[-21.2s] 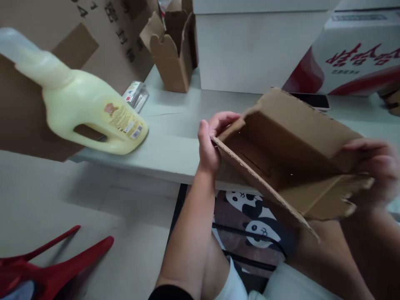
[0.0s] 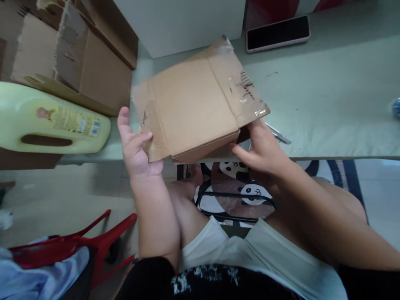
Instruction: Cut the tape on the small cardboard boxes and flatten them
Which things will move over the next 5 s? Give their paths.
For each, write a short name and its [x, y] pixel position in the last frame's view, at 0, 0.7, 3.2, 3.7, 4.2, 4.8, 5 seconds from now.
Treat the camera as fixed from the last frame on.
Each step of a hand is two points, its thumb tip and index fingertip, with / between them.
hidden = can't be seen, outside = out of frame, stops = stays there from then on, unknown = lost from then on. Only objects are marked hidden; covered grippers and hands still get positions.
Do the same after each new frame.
small taped cardboard box: [75, 65] [75, 65] [75, 65] [75, 65] [75, 65] [78, 75] [88, 75]
left hand: [153, 137]/[126, 109] [142, 116]/[161, 115] [100, 124]/[113, 125] [112, 123]/[121, 122] [102, 129]/[112, 128] [84, 143]/[82, 142] [80, 147]/[80, 146]
right hand: [233, 144]/[230, 123] [246, 124]/[250, 125] unknown

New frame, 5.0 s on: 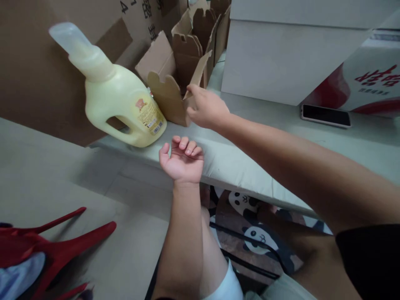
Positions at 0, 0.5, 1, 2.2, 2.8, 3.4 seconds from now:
small taped cardboard box: [174, 83] [290, 161] [296, 160] [267, 158] [340, 131] [286, 161]
left hand: [166, 141]/[175, 142] [204, 129]/[218, 126] [266, 129]/[266, 130] [242, 133]/[254, 128] unknown
right hand: [193, 108]/[186, 93] [346, 164]/[363, 142] [351, 178]/[341, 164] [369, 176]/[345, 158] [340, 186]/[333, 154] [336, 193]/[328, 174]

